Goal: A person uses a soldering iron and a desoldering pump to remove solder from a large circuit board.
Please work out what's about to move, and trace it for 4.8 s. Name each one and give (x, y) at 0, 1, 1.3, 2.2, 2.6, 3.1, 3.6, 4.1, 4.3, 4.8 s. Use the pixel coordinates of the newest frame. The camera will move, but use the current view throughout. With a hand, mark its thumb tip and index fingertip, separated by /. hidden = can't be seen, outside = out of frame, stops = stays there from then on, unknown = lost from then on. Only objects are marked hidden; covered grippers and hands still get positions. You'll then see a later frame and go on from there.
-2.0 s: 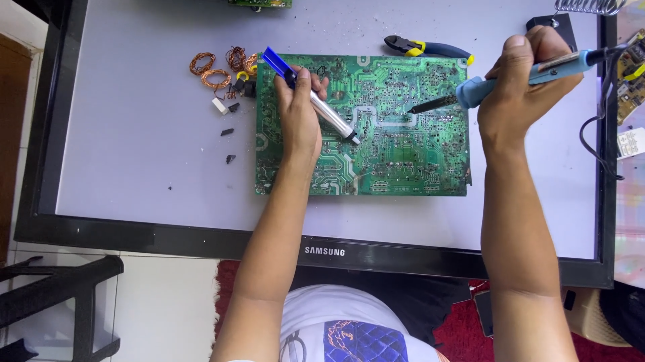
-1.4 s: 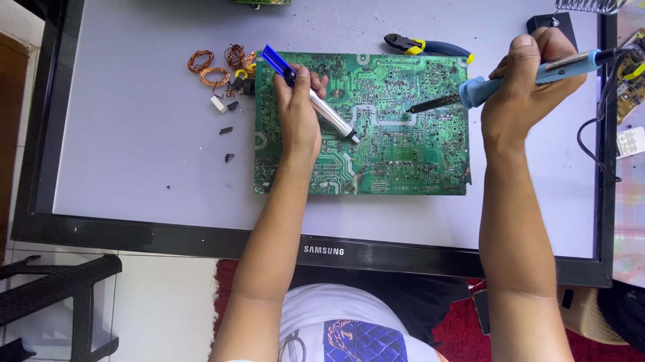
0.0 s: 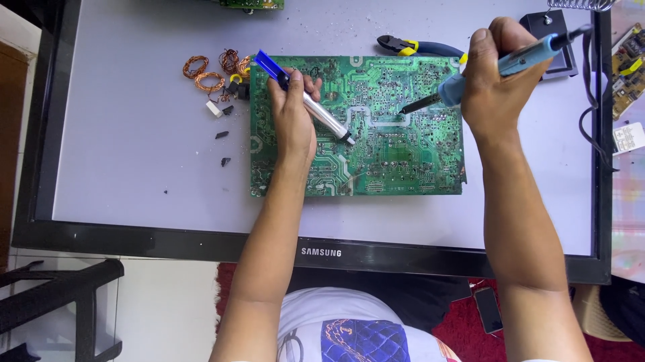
light blue soldering iron: (479, 79) (503, 94) (501, 91) (488, 63) (504, 95) (500, 114) (503, 116) (525, 120) (526, 119) (503, 114)
blue and silver desoldering pump: (304, 99) (304, 98) (305, 97) (305, 98) (306, 93) (326, 77) (376, 71) (391, 75) (416, 85) (326, 78)
left hand: (294, 76)/(296, 73) (294, 75)/(296, 72) (294, 75)/(297, 72) (296, 76)/(297, 73) (297, 74)/(297, 61) (331, 66)/(328, 46) (388, 66)/(382, 47) (405, 73)/(401, 54) (429, 92)/(427, 77) (336, 70)/(329, 56)
right hand: (480, 31)/(484, 70) (536, 52)/(532, 88) (515, 49)/(518, 78) (502, 17)/(506, 54) (537, 64)/(538, 94) (535, 80)/(526, 110) (536, 84)/(525, 110) (569, 88)/(553, 112) (573, 88)/(555, 114) (547, 86)/(528, 108)

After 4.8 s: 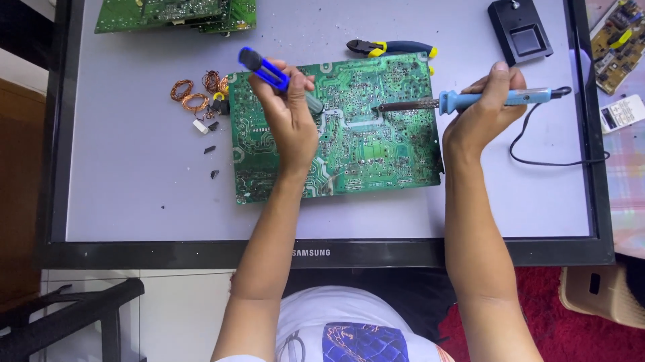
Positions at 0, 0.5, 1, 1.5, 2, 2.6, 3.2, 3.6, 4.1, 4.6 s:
light blue soldering iron: (468, 101) (475, 109) (465, 111) (454, 118) (454, 120) (437, 159) (410, 169) (424, 173) (425, 155) (414, 150)
blue and silver desoldering pump: (286, 85) (279, 91) (279, 92) (275, 92) (273, 91) stops
left hand: (294, 77)/(286, 65) (287, 83)/(277, 73) (287, 85)/(279, 75) (282, 86)/(275, 76) (280, 85)/(272, 76) stops
right hand: (505, 68)/(491, 92) (511, 73)/(498, 98) (507, 78)/(485, 100) (491, 86)/(479, 109) (488, 89)/(477, 114) (434, 147)/(444, 163) (407, 175)/(405, 163) (419, 168)/(423, 171) (414, 154)/(435, 169) (399, 151)/(412, 159)

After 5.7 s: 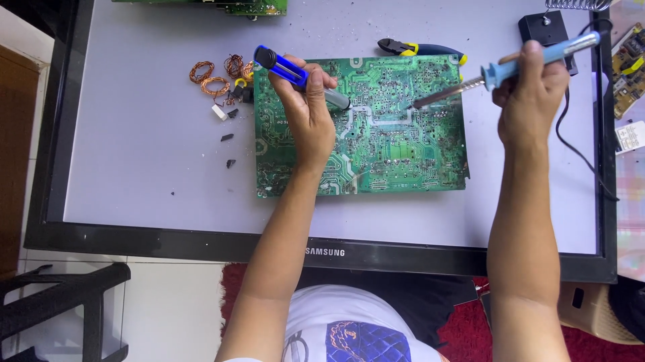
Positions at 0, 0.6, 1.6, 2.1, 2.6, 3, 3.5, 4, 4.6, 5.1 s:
light blue soldering iron: (508, 70) (500, 73) (501, 77) (509, 76) (521, 74) (499, 79) (507, 78) (499, 78) (496, 78) (505, 85)
blue and silver desoldering pump: (306, 81) (306, 81) (310, 82) (371, 71) (401, 77) (367, 86) (376, 89) (367, 83) (346, 82) (346, 80)
left hand: (312, 74)/(305, 63) (313, 74)/(305, 64) (318, 75)/(311, 65) (385, 66)/(380, 51) (413, 77)/(415, 65) (365, 82)/(378, 88) (381, 85)/(390, 110) (369, 81)/(390, 87) (361, 78)/(364, 67) (359, 76)/(358, 52)
right hand: (532, 40)/(504, 68) (528, 47)/(503, 69) (524, 50)/(499, 74) (533, 51)/(505, 73) (549, 49)/(519, 70) (518, 55)/(497, 74) (515, 53)/(514, 61) (519, 53)/(532, 58) (515, 55)/(531, 58) (514, 63)/(540, 69)

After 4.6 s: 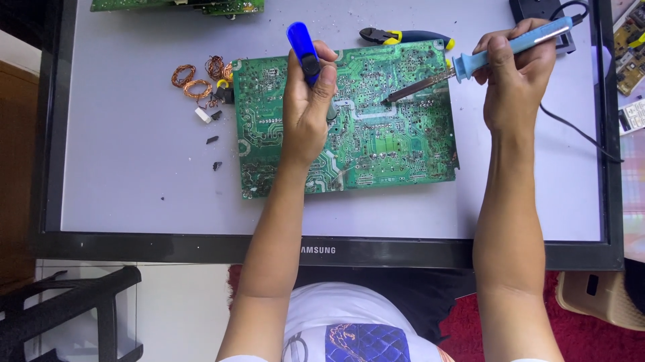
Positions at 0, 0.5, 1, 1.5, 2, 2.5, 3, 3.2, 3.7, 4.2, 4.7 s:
light blue soldering iron: (480, 60) (484, 68) (487, 70) (487, 66) (489, 63) (494, 64) (480, 76) (460, 104) (450, 116) (466, 96) (470, 85)
blue and silver desoldering pump: (314, 75) (315, 73) (347, 65) (336, 72) (330, 73) (325, 72) (266, 87) stops
left hand: (329, 70)/(332, 59) (328, 68)/(325, 43) (365, 62)/(356, 43) (352, 68)/(343, 54) (345, 68)/(337, 54) (341, 69)/(334, 55) (257, 73)/(255, 68) stops
right hand: (497, 34)/(515, 36) (491, 43)/(520, 48) (496, 47)/(521, 46) (500, 38)/(523, 42) (505, 35)/(524, 38) (517, 33)/(535, 39) (488, 55)/(509, 59) (455, 88)/(483, 91) (446, 100)/(475, 108) (476, 73)/(499, 82) (480, 63)/(503, 69)

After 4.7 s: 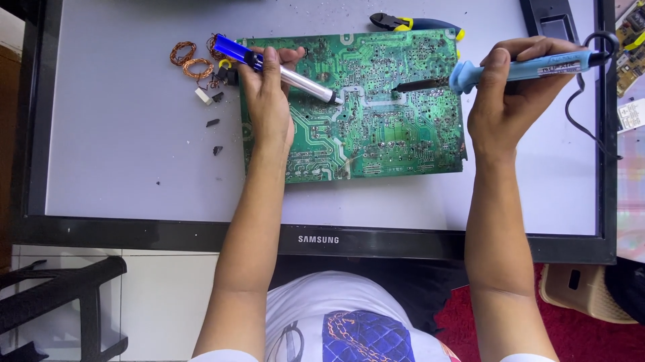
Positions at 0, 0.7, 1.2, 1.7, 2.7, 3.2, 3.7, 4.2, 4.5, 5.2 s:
light blue soldering iron: (491, 73) (501, 62) (498, 64) (498, 66) (500, 68) (492, 70) (494, 72) (501, 77) (495, 78) (484, 89)
right hand: (503, 50)/(527, 57) (530, 35)/(547, 39) (529, 35)/(538, 47) (527, 37)/(537, 49) (527, 44)/(547, 49) (521, 46)/(531, 56) (523, 48)/(532, 59) (530, 52)/(552, 51) (521, 56)/(547, 56) (496, 68)/(520, 80)

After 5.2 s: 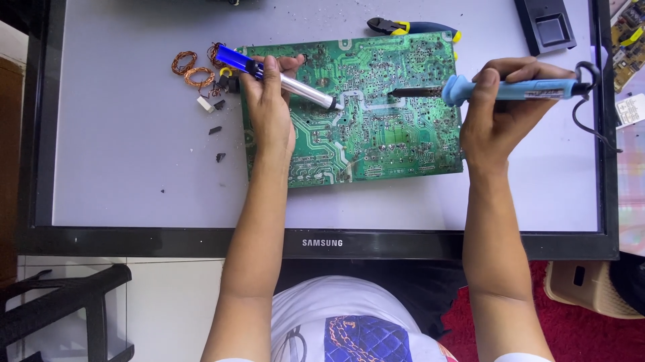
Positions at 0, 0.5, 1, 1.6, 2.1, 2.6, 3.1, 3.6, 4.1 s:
light blue soldering iron: (482, 90) (485, 100) (497, 84) (486, 78) (485, 77) (485, 82) (485, 82) (484, 82) (476, 84)
right hand: (493, 71)/(517, 81) (493, 84)/(526, 91) (523, 61)/(543, 72) (511, 57)/(530, 62) (513, 54)/(527, 63) (508, 61)/(530, 60) (508, 60)/(525, 68) (507, 62)/(522, 74) (496, 63)/(516, 71)

